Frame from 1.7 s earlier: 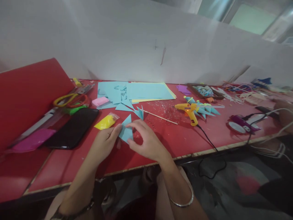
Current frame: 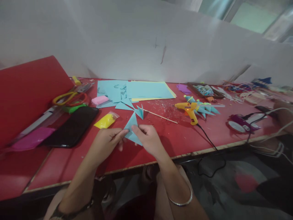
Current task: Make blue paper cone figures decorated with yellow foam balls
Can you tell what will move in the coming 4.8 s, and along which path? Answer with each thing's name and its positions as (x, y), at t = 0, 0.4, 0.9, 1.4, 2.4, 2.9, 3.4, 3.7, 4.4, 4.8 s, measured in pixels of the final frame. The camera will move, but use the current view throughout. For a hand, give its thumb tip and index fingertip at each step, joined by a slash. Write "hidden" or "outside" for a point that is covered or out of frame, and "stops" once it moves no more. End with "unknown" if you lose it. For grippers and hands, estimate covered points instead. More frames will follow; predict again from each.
folded blue paper piece: (132, 130) (131, 129) (127, 129) (131, 124) (131, 122) (123, 127) (124, 129) (128, 123) (121, 118) (120, 118)
left hand: (128, 131)/(122, 147) (127, 131)/(122, 145) (123, 129)/(115, 145) (127, 131)/(127, 146) (127, 130)/(124, 147) (124, 127)/(120, 137) (122, 124)/(119, 136) (128, 128)/(125, 135) (122, 123)/(119, 129) (119, 123)/(118, 131)
right hand: (132, 126)/(134, 135) (131, 127)/(138, 138) (135, 130)/(123, 126) (132, 127)/(135, 134) (129, 128)/(133, 134) (126, 132)/(131, 146) (127, 130)/(129, 144) (132, 125)/(132, 140) (165, 122)/(163, 113) (164, 123)/(161, 122)

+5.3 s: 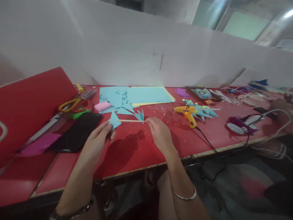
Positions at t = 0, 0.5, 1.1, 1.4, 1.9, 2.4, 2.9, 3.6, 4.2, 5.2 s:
folded blue paper piece: (114, 121) (123, 125) (133, 130) (135, 129) (134, 129) (130, 126) (114, 119) (130, 128) (134, 130) (138, 131)
thin wooden stick: (143, 122) (142, 125) (146, 133) (149, 132) (149, 132) (147, 131) (144, 126) (145, 132) (145, 134) (147, 135)
left hand: (114, 124)/(112, 132) (121, 129)/(119, 136) (129, 133)/(132, 135) (130, 134)/(127, 142) (129, 133)/(124, 143) (124, 129)/(120, 141) (109, 125)/(107, 138) (123, 131)/(121, 145) (128, 136)/(123, 145) (131, 137)/(131, 132)
right hand: (150, 123)/(145, 122) (147, 125)/(142, 123) (134, 135)/(136, 138) (136, 133)/(139, 138) (136, 132)/(138, 138) (137, 133)/(134, 134) (143, 127)/(136, 127) (135, 134)/(134, 133) (133, 136)/(136, 139) (138, 134)/(135, 133)

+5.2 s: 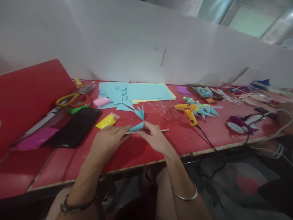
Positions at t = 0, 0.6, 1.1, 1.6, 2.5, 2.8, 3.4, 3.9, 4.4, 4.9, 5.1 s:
folded blue paper piece: (137, 128) (136, 127) (134, 129) (137, 126) (134, 132) (131, 135) (135, 133) (134, 133) (132, 134) stops
thin wooden stick: (146, 131) (146, 131) (147, 131) (145, 131) (149, 135) (152, 137) (149, 137) (149, 138) (151, 136) (147, 137) (150, 136)
left hand: (129, 133)/(130, 129) (130, 128)/(127, 142) (127, 127)/(126, 140) (131, 132)/(130, 135) (128, 128)/(123, 141) (126, 127)/(124, 142) (127, 130)/(120, 144) (127, 129)/(125, 140) (126, 127)/(120, 143) (128, 133)/(122, 142) (126, 128)/(120, 145)
right hand: (137, 131)/(134, 130) (135, 131)/(136, 133) (132, 133)/(138, 136) (134, 130)/(136, 133) (131, 134)/(127, 133) (132, 136)/(127, 132) (132, 136)/(126, 136) (132, 135)/(127, 135) (130, 136)/(128, 131) (132, 136)/(128, 139) (130, 136)/(129, 137)

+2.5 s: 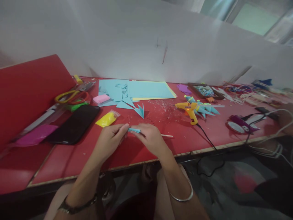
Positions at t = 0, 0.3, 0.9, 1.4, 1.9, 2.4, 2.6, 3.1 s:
right hand: (131, 132)/(127, 131) (132, 134)/(127, 130) (132, 134)/(125, 133) (132, 133)/(127, 133) (130, 133)/(128, 129) (132, 134)/(128, 137) (130, 134)/(129, 135) (131, 131)/(133, 136)

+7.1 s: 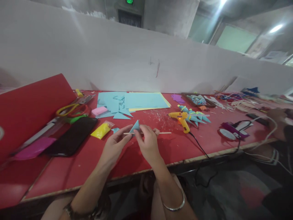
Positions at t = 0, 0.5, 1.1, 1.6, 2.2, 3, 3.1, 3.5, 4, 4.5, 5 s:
folded blue paper piece: (135, 128) (133, 128) (132, 130) (130, 131) (131, 132) (128, 139) (127, 139) (128, 139) stops
thin wooden stick: (147, 133) (147, 134) (142, 136) (138, 138) (138, 139) (142, 145) (142, 145) (138, 145) (139, 145) (139, 145) (145, 139)
left hand: (132, 134)/(132, 126) (131, 135)/(133, 134) (126, 133)/(128, 140) (123, 133)/(122, 141) (122, 135)/(121, 147) (122, 134)/(118, 154) (121, 134)/(117, 153) (122, 138)/(121, 137) (122, 137)/(121, 144) (121, 133)/(121, 142) (122, 135)/(117, 147)
right hand: (136, 130)/(136, 134) (135, 130)/(138, 138) (130, 135)/(129, 136) (129, 135)/(124, 133) (129, 137)/(122, 136) (125, 144)/(124, 146) (124, 143)/(124, 144) (127, 141)/(123, 145) (127, 142)/(123, 145) (126, 141)/(123, 143) (130, 139)/(123, 137)

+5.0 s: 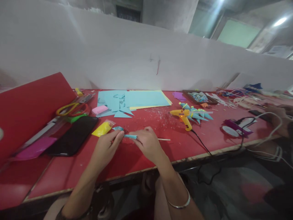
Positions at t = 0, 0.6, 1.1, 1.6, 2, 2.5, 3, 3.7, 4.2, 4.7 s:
folded blue paper piece: (131, 137) (133, 136) (132, 137) (130, 140) (126, 144) (126, 143) (128, 142) (130, 142) (128, 141) (125, 139)
thin wooden stick: (146, 137) (146, 139) (146, 141) (146, 141) (145, 144) (144, 141) (143, 144) (143, 144) (146, 143) (149, 143)
left hand: (123, 133)/(118, 145) (125, 135)/(123, 143) (124, 140)/(125, 139) (123, 142)/(118, 151) (120, 140)/(111, 156) (121, 136)/(113, 153) (120, 140)/(112, 152) (124, 142)/(121, 147) (123, 136)/(117, 152) (123, 133)/(116, 149)
right hand: (131, 137)/(124, 135) (129, 138)/(126, 140) (130, 139)/(129, 143) (127, 143)/(128, 146) (125, 146)/(119, 142) (126, 143)/(119, 140) (126, 143)/(120, 141) (126, 143)/(123, 146) (125, 143)/(122, 142) (127, 142)/(129, 142)

